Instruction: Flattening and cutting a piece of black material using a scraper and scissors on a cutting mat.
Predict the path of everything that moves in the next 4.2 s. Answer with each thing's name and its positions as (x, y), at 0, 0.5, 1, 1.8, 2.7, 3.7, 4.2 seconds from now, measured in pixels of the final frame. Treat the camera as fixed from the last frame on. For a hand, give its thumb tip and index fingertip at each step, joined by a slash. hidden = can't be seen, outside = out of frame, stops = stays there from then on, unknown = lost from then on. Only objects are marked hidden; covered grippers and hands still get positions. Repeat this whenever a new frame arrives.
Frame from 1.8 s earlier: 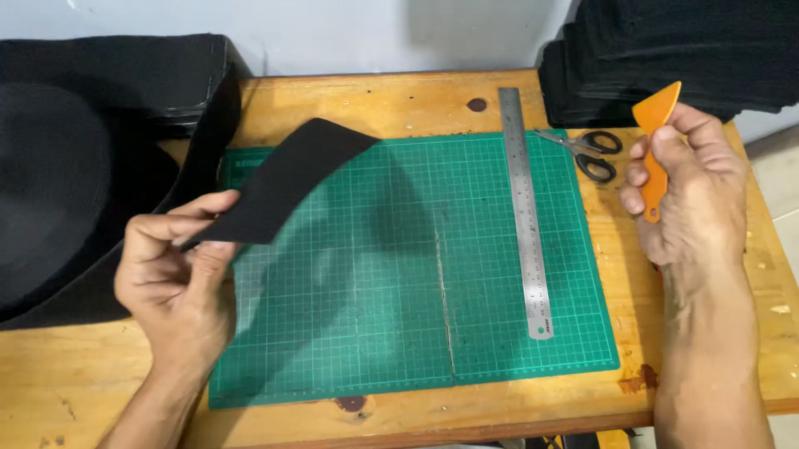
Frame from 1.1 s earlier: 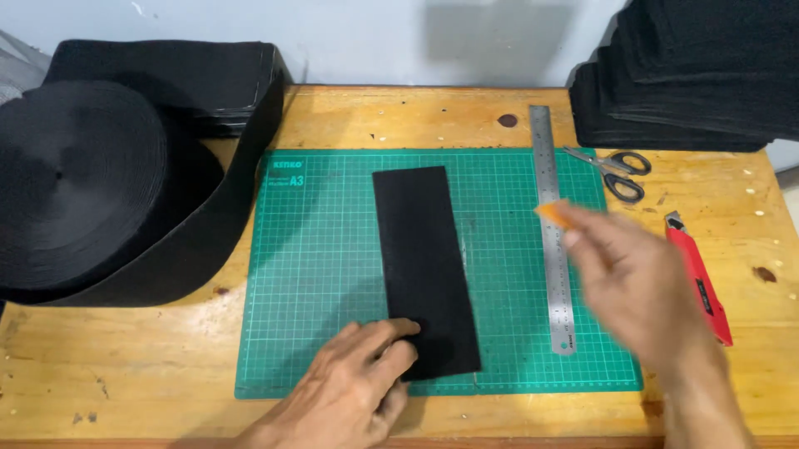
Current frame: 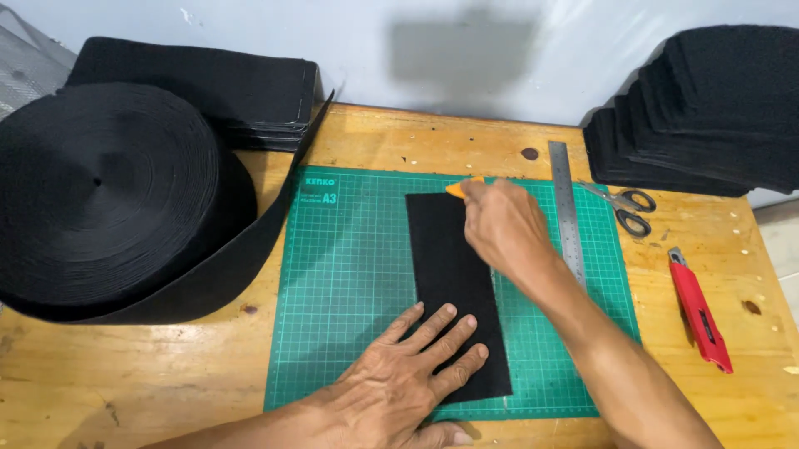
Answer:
black rectangular piece of material: (458, 293) (448, 286) (458, 295) (455, 293) (457, 298) (445, 281) (418, 315)
orange plastic scraper: (462, 190) (471, 295) (441, 185) (415, 189) (405, 199) (583, 218) (586, 231)
left hand: (470, 437)/(485, 349) (470, 445)/(483, 349) (455, 413)/(479, 354) (444, 385)/(475, 354) (442, 397)/(473, 353) (453, 294)/(442, 233) (416, 346)/(384, 270)
right hand: (474, 196)/(464, 187) (477, 322)/(467, 290) (457, 194)/(448, 182) (432, 196)/(428, 198) (424, 203)/(421, 206) (589, 232)/(588, 230) (576, 239)/(583, 233)

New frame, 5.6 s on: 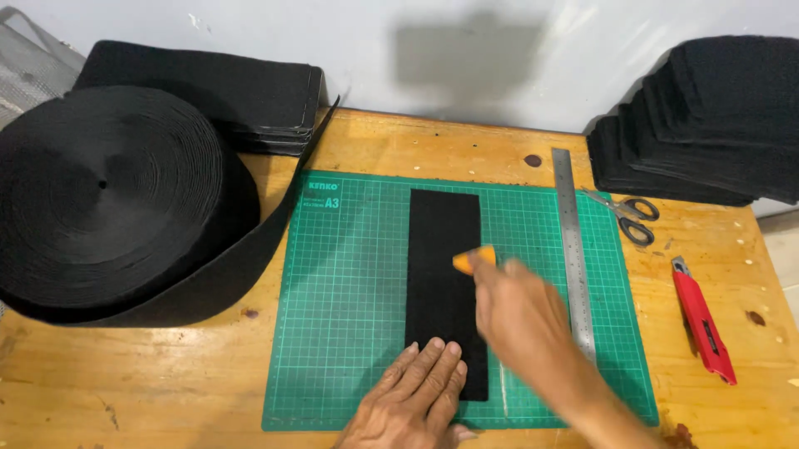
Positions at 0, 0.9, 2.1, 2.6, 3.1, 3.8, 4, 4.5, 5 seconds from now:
black rectangular piece of material: (444, 294) (441, 295) (439, 278) (444, 306) (447, 276) (452, 306) (457, 310) (467, 285) (466, 293)
orange plastic scraper: (476, 261) (454, 227) (449, 295) (413, 198) (421, 300) (556, 184) (645, 187) (614, 224) (620, 221)
left hand: (480, 425)/(462, 364) (480, 444)/(462, 364) (447, 402)/(462, 364) (477, 446)/(463, 366) (453, 412)/(457, 371) (480, 443)/(459, 373) (473, 414)/(421, 382) (468, 343)/(435, 245) (449, 312)/(437, 250)
right hand: (483, 280)/(470, 253) (464, 241)/(450, 225) (460, 323)/(445, 296) (430, 208)/(419, 195) (432, 330)/(417, 295) (552, 186)/(552, 187) (633, 202)/(638, 201) (603, 244)/(621, 224) (606, 241)/(628, 210)

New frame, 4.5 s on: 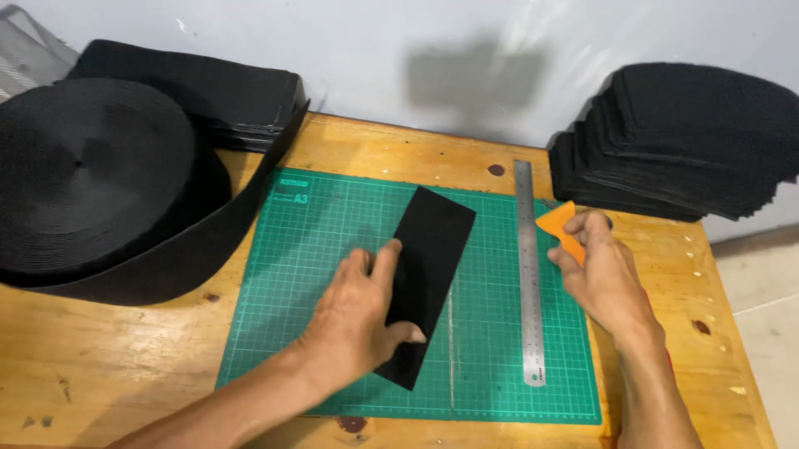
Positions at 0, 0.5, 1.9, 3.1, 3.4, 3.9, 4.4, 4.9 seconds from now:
black rectangular piece of material: (422, 282) (422, 290) (377, 200) (405, 215) (385, 172) (388, 122) (383, 122) (394, 137)
orange plastic scraper: (564, 232) (571, 229) (552, 242) (556, 272) stops
black-handled scissors: (552, 207) (552, 207) (552, 207) (582, 220) (585, 227) (570, 209) (467, 212) (457, 220)
left hand: (420, 338)/(393, 243) (403, 306)/(397, 249) (319, 175)/(328, 195) (438, 240)/(437, 245) (431, 193)/(431, 208) (427, 148)/(413, 132) (436, 152)/(419, 133) (446, 163)/(428, 141)
right hand: (555, 251)/(572, 233) (556, 247)/(578, 220) (556, 243)/(550, 207) (601, 227)/(602, 211) (591, 240)/(606, 227) (544, 237)/(575, 236) (464, 225)/(443, 248) (447, 232)/(430, 253)

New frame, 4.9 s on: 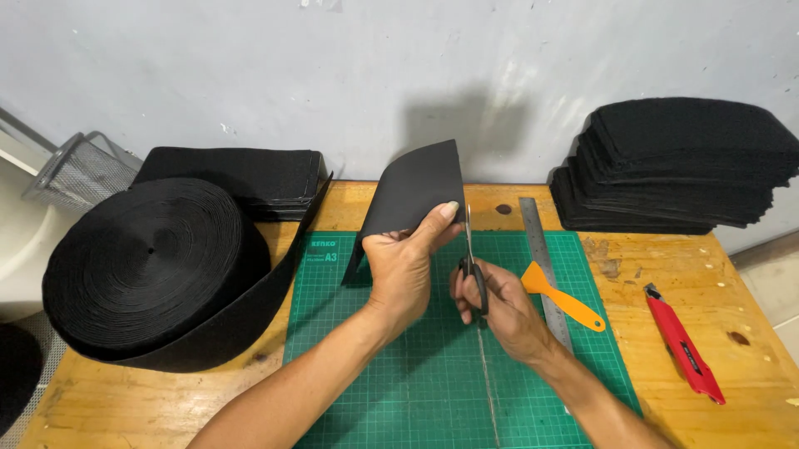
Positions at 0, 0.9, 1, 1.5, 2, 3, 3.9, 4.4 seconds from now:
black rectangular piece of material: (407, 197) (407, 199) (407, 199) (412, 203) (412, 204) (404, 236) (422, 264) (389, 258)
black-handled scissors: (472, 262) (472, 263) (471, 263) (473, 264) (472, 262) (514, 236) (490, 255) (502, 256)
left hand: (455, 213)/(436, 196) (455, 217)/(435, 201) (456, 217)/(436, 201) (460, 221)/(441, 207) (460, 222)/(442, 209) (467, 243)/(449, 238) (472, 271)/(461, 208) (425, 230)/(418, 231)
right hand: (465, 274)/(452, 295) (462, 273)/(452, 294) (461, 274)/(457, 296) (460, 271)/(455, 296) (459, 271)/(459, 291) (492, 245)/(488, 251) (471, 277)/(480, 263) (495, 271)/(491, 283)

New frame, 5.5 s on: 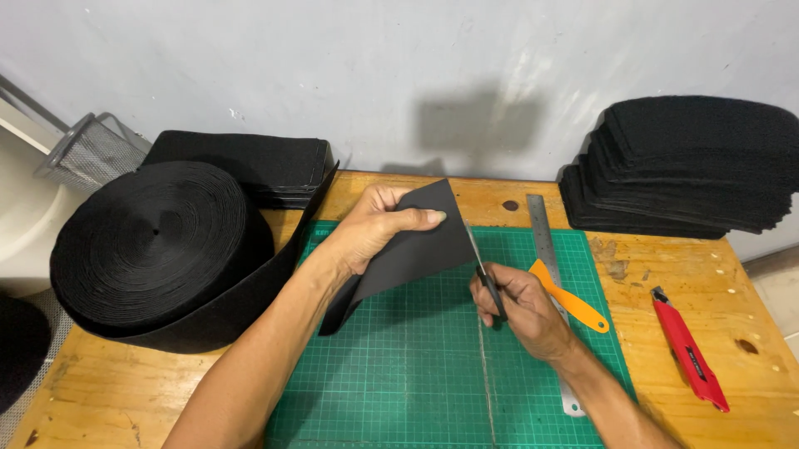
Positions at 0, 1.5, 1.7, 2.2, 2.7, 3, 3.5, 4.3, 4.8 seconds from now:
black rectangular piece of material: (399, 251) (413, 269) (413, 268) (414, 274) (417, 275) (417, 275) (419, 275) (440, 295) (459, 241)
black-handled scissors: (483, 271) (490, 285) (491, 281) (492, 282) (489, 271) (495, 288) (495, 291) (524, 241) (498, 248)
left hand: (440, 221)/(436, 219) (452, 242)/(448, 243) (456, 227)/(453, 235) (460, 230)/(456, 233) (462, 232)/(460, 234) (463, 229)/(462, 234) (463, 232)/(464, 237) (479, 246)/(476, 242) (472, 249)/(468, 227)
right hand: (476, 288)/(483, 306) (475, 286)/(476, 299) (477, 284)/(474, 296) (475, 288)/(476, 298) (481, 284)/(480, 297) (479, 289)/(475, 298) (476, 288)/(480, 301) (500, 258)/(519, 250) (484, 271)/(510, 252)

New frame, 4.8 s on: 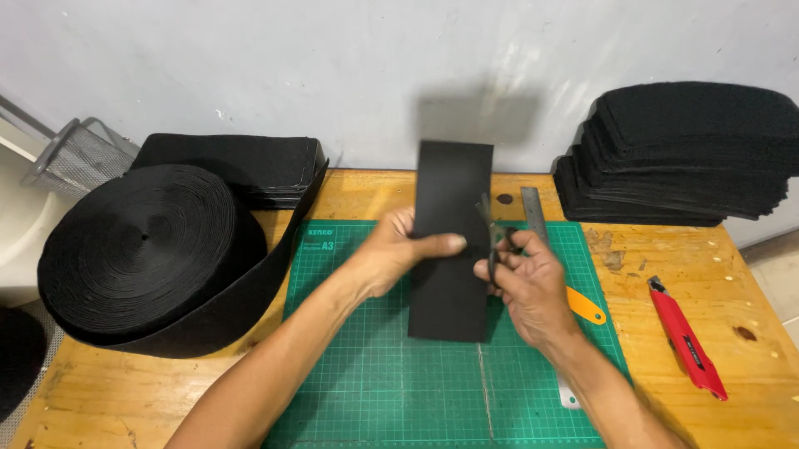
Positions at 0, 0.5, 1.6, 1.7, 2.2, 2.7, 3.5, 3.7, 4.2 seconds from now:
black rectangular piece of material: (451, 237) (458, 261) (405, 186) (406, 185) (407, 187) (407, 186) (409, 191) stops
black-handled scissors: (492, 242) (510, 228) (479, 260) stops
left hand: (464, 244)/(460, 222) (480, 297)/(483, 252) (432, 201)/(416, 172) (431, 200)/(415, 171) (429, 201)/(415, 173) (424, 200)/(413, 171) (429, 204)/(417, 174) (429, 206)/(418, 175) (431, 211)/(420, 178)
right hand: (478, 266)/(504, 246) (490, 251)/(518, 237) (473, 280)/(480, 293) stops

